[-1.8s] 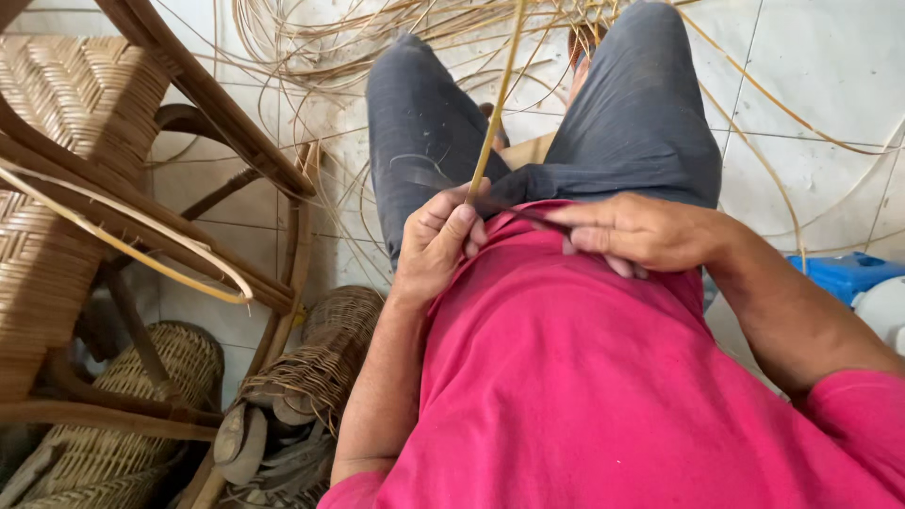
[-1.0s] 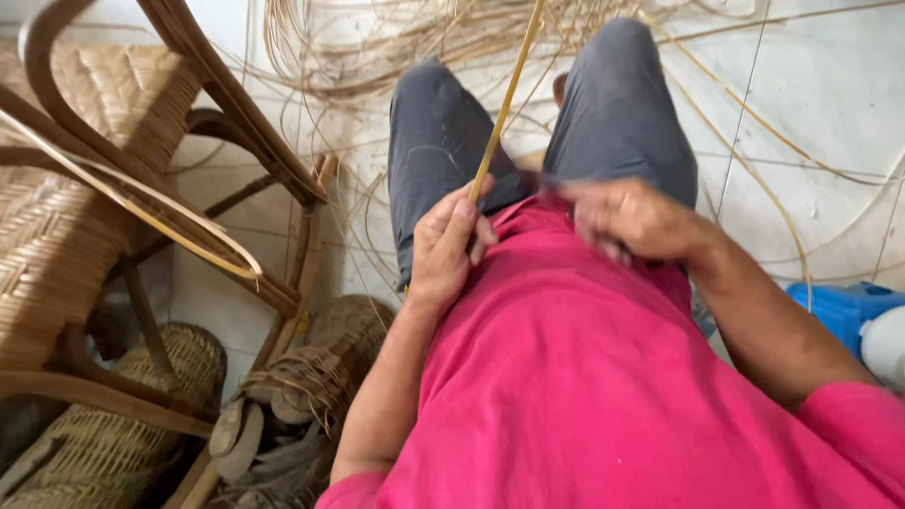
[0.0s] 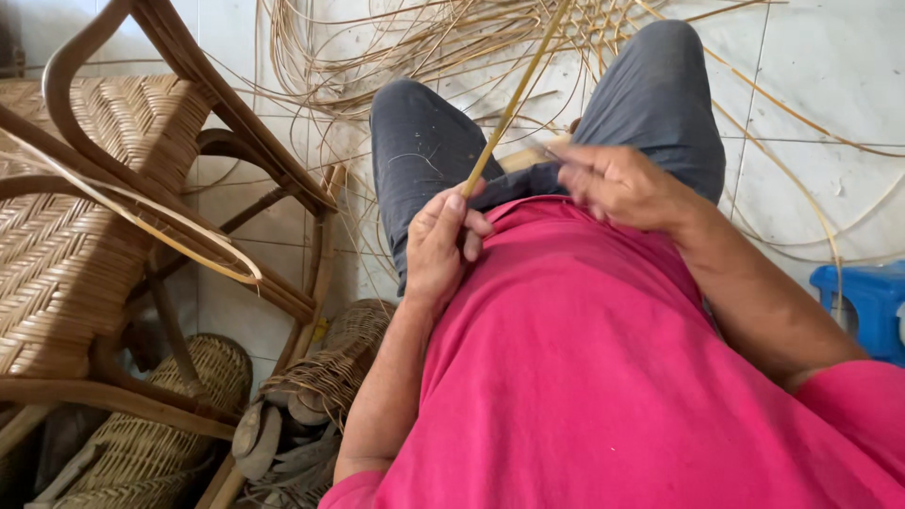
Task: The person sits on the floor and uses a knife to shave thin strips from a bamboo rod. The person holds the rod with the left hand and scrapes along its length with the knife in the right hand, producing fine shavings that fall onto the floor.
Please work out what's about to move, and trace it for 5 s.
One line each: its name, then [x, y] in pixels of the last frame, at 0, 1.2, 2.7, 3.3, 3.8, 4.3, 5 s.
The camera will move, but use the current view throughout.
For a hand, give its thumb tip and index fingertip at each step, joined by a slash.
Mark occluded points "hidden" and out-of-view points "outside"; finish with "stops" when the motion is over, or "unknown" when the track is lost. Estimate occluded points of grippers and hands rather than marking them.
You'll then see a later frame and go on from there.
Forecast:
long knife with black handle: [566, 161] [519, 139] [507, 170] [489, 201] [486, 204] [526, 127] [536, 205]
long thin yellow bamboo strip: [518, 96] [526, 109] [533, 121] [515, 121] [520, 122] [506, 129] [518, 112]
left hand: [455, 198]/[477, 181] [477, 218]/[497, 202] [487, 198]/[497, 214] [490, 199]/[502, 212] [494, 206]/[505, 211] [475, 212]/[487, 184] [476, 207]/[492, 188]
right hand: [570, 172]/[545, 148] [554, 152]/[519, 149] [519, 198]/[510, 157] [511, 217]/[517, 214] [506, 221]/[523, 222] [544, 157]/[531, 119] [551, 202]/[556, 238]

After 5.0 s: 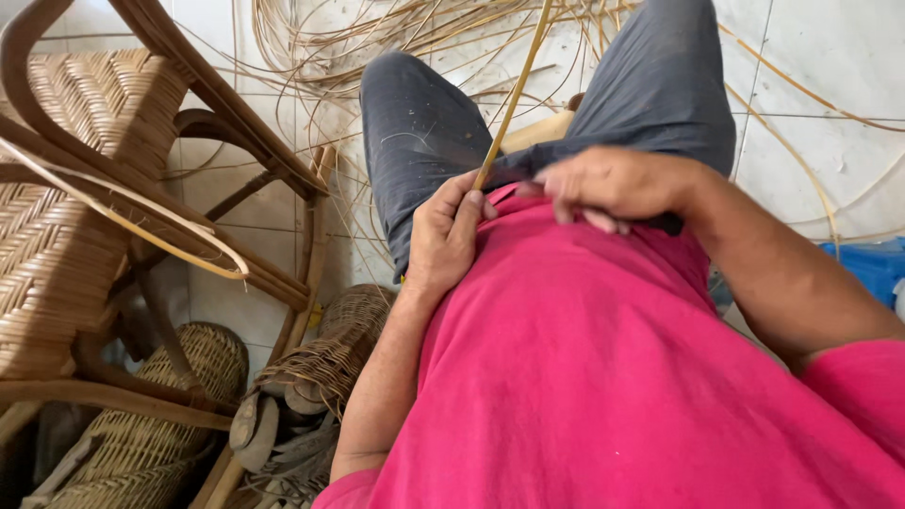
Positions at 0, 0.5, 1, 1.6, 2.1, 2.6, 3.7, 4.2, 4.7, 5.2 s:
long knife with black handle: [537, 188] [582, 69] [563, 129] [554, 136] [581, 66] [599, 46] [532, 155] [529, 165] [558, 124] [507, 188]
long thin yellow bamboo strip: [519, 88] [516, 91] [522, 86] [527, 86] [546, 92] [516, 128] [507, 103] [502, 98] [516, 98] [520, 99]
left hand: [475, 191]/[492, 170] [470, 193]/[492, 182] [473, 197]/[492, 182] [471, 195]/[484, 176] [473, 205]/[493, 196] [439, 255]/[456, 253] [457, 203]/[480, 203] [453, 199]/[476, 197] [481, 204]/[491, 202] [467, 216]/[487, 215]
right hand: [553, 184]/[558, 222] [593, 78]/[566, 90] [568, 137]/[562, 177] [566, 143]/[556, 172] [591, 73]/[563, 89] [566, 69]/[546, 53] [545, 155]/[536, 184] [552, 177]/[540, 198] [562, 127]/[544, 148] [527, 195]/[511, 222]

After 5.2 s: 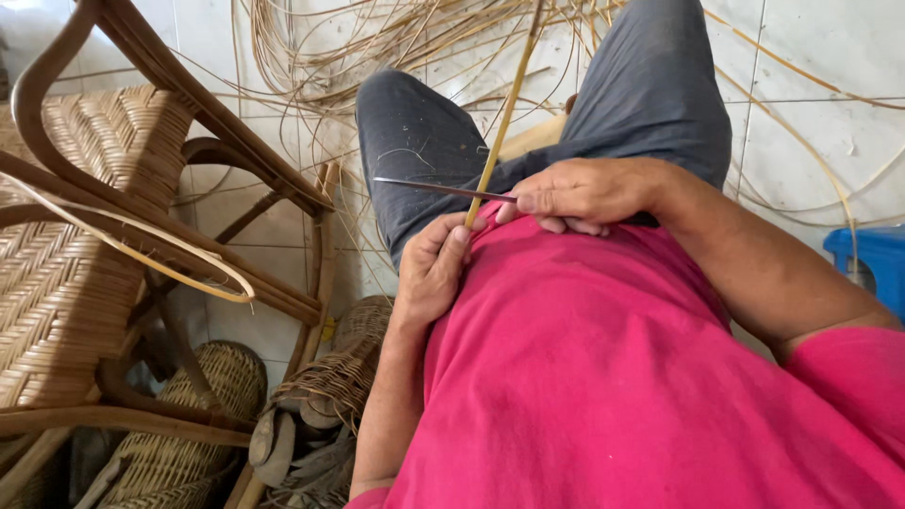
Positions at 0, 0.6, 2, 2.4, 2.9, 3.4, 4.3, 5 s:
long knife with black handle: [502, 198] [561, 64] [543, 147] [524, 184] [545, 126] [563, 100] [546, 151] [541, 138]
long thin yellow bamboo strip: [508, 110] [511, 134] [521, 109] [518, 107] [531, 125] [532, 121] [522, 108] [524, 103]
left hand: [463, 228]/[483, 226] [452, 256]/[466, 251] [481, 215]/[491, 192] [481, 213]/[495, 189] [472, 233]/[489, 214] [472, 220]/[502, 204] [477, 198]/[498, 192] [477, 218]/[496, 211]
right hand: [520, 204]/[509, 230] [520, 85]/[524, 85] [557, 176]/[558, 186] [535, 193]/[565, 231] [558, 131]/[525, 119] [580, 100]/[525, 92] [572, 156]/[555, 178] [548, 143]/[512, 114]

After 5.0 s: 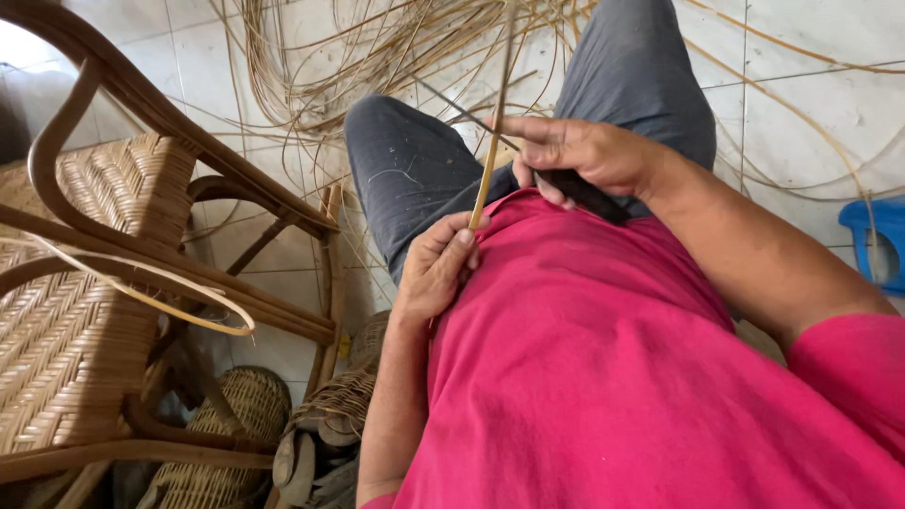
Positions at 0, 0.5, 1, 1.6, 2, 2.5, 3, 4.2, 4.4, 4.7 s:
long knife with black handle: [518, 148] [481, 172] [476, 192] [464, 189] [476, 182] [583, 108] [486, 199] [512, 176] [498, 197] [503, 195]
long thin yellow bamboo strip: [499, 116] [504, 92] [507, 103] [498, 122] [497, 121] [462, 160] [472, 130] [469, 129] [477, 123] [486, 120]
left hand: [465, 231]/[484, 223] [473, 193]/[489, 182] [476, 200]/[485, 215] [469, 196]/[469, 216] [464, 206]/[474, 192] [435, 267]/[450, 257] [459, 221]/[470, 199] [455, 215]/[466, 193] [458, 215]/[467, 189] [461, 222]/[469, 195]
right hand: [524, 154]/[488, 128] [494, 191]/[468, 153] [485, 206]/[471, 171] [492, 207]/[476, 174] [496, 201]/[482, 149] [572, 106]/[566, 60] [511, 210]/[473, 169] [522, 172]/[495, 175] [522, 196]/[503, 202] [532, 200]/[513, 210]

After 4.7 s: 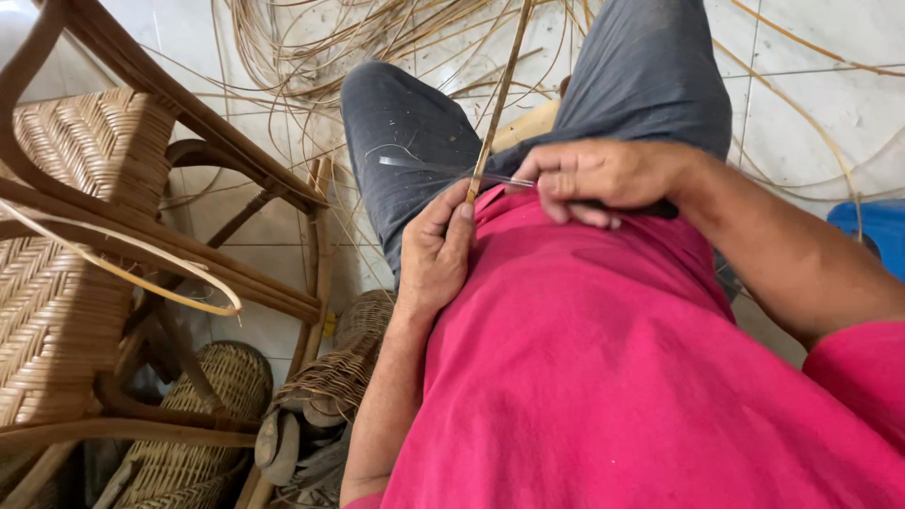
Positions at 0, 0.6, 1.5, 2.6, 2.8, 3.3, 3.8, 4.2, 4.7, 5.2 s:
long knife with black handle: [512, 181] [520, 188] [542, 107] [542, 89] [553, 97] [543, 76] [475, 186] [505, 143] [509, 136] [496, 153]
long thin yellow bamboo strip: [501, 99] [517, 94] [509, 94] [520, 91] [515, 101] [521, 101] [511, 98] [500, 106] [510, 96] [508, 105]
left hand: [467, 207]/[476, 179] [466, 214]/[483, 185] [472, 217]/[484, 188] [474, 196]/[490, 197] [469, 204]/[487, 207] [474, 211]/[491, 207] [465, 208]/[483, 206] [466, 203]/[482, 198] stops
right hand: [543, 188]/[521, 197] [542, 191]/[523, 206] [562, 111]/[543, 123] [549, 87]/[529, 101] [566, 100]/[552, 98] [565, 101]/[531, 59] [509, 199]/[470, 176] [523, 156]/[492, 131] [526, 147]/[483, 121] [516, 169]/[477, 147]

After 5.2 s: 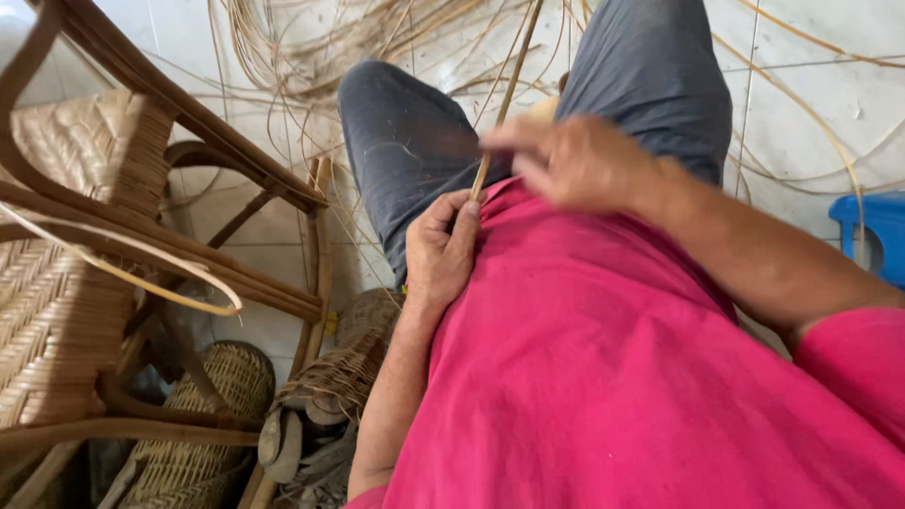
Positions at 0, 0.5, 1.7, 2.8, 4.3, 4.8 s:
long knife with black handle: [495, 148] [495, 135] [500, 108] [514, 123] [550, 78] [548, 90]
long thin yellow bamboo strip: [506, 99] [503, 89] [517, 77] [506, 89] [527, 83] [519, 86]
left hand: [471, 200]/[484, 192] [468, 201]/[484, 195] [477, 178]/[494, 160] [474, 190]/[491, 174] [488, 191]/[501, 174] [479, 194]/[493, 173]
right hand: [516, 164]/[475, 143] [522, 143]/[482, 119] [539, 137]/[492, 86] [544, 143]/[497, 105] [582, 100]/[545, 50] [582, 117]/[546, 70]

